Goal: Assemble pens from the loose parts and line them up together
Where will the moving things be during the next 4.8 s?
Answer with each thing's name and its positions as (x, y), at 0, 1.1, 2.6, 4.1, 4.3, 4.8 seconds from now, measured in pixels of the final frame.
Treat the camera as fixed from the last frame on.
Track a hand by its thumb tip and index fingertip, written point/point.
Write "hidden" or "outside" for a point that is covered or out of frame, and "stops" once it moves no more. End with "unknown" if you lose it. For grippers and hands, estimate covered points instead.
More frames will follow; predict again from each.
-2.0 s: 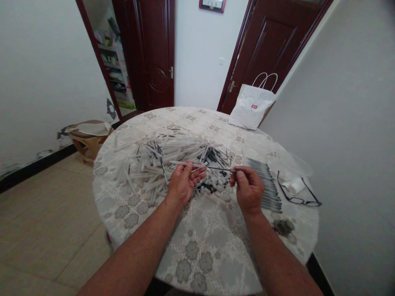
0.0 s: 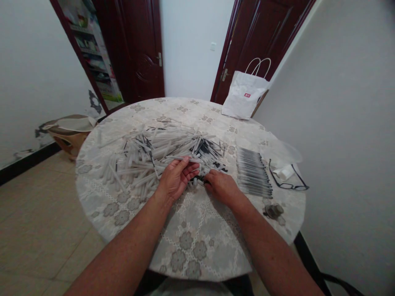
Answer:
left hand: (190, 158)/(189, 160) (195, 162)/(195, 161) (198, 164)/(197, 163) (199, 166)/(199, 165) stops
right hand: (207, 184)/(206, 184) (210, 167)/(209, 166) (209, 170)/(207, 172) (211, 169)/(210, 179) (213, 168)/(209, 173) (213, 169)/(212, 180)

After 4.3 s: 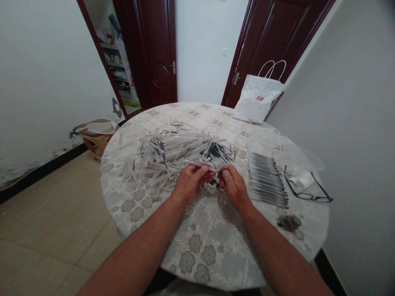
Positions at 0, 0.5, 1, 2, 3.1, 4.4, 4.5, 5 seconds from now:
translucent pen barrel: (202, 166) (205, 168) (207, 169) (204, 167) (218, 169) stops
translucent pen cap: hidden hidden hidden (234, 173) (240, 160) (236, 166) (235, 166) (234, 162)
left hand: (209, 168)/(208, 167) (211, 168)/(210, 168) (211, 168)/(209, 169) (207, 164)/(206, 168) (215, 176)/(222, 170) (214, 178)/(220, 173) stops
right hand: (223, 172)/(220, 176) (223, 172)/(222, 184) (226, 170)/(225, 181) (235, 177)/(236, 176) (241, 164)/(239, 160) (239, 166)/(241, 163) (240, 164)/(241, 160) (239, 161)/(238, 159)

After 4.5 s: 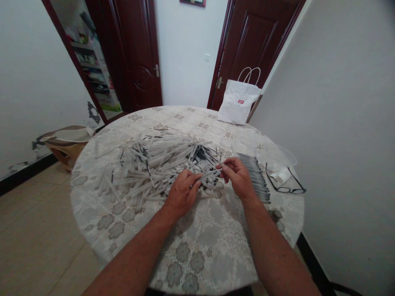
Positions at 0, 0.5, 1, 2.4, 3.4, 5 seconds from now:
translucent pen barrel: (206, 174) (205, 173) (205, 173) (227, 164) hidden hidden
left hand: (199, 182)/(205, 177) (200, 182)/(204, 177) (200, 182)/(205, 177) (198, 178)/(199, 178) (181, 170)/(183, 169) (187, 193)/(190, 193)
right hand: (224, 167)/(225, 163) (223, 163)/(222, 161) (218, 167)/(216, 164) (226, 164)/(227, 165) (240, 169)/(240, 169) (189, 184)/(187, 181)

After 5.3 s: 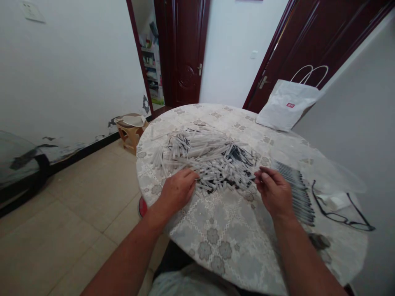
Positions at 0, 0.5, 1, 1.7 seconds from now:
black ink refill: (251, 178) (243, 178) stops
left hand: (194, 182)/(199, 179) (193, 187)/(197, 187) (215, 184)/(218, 182) (216, 183)/(221, 181)

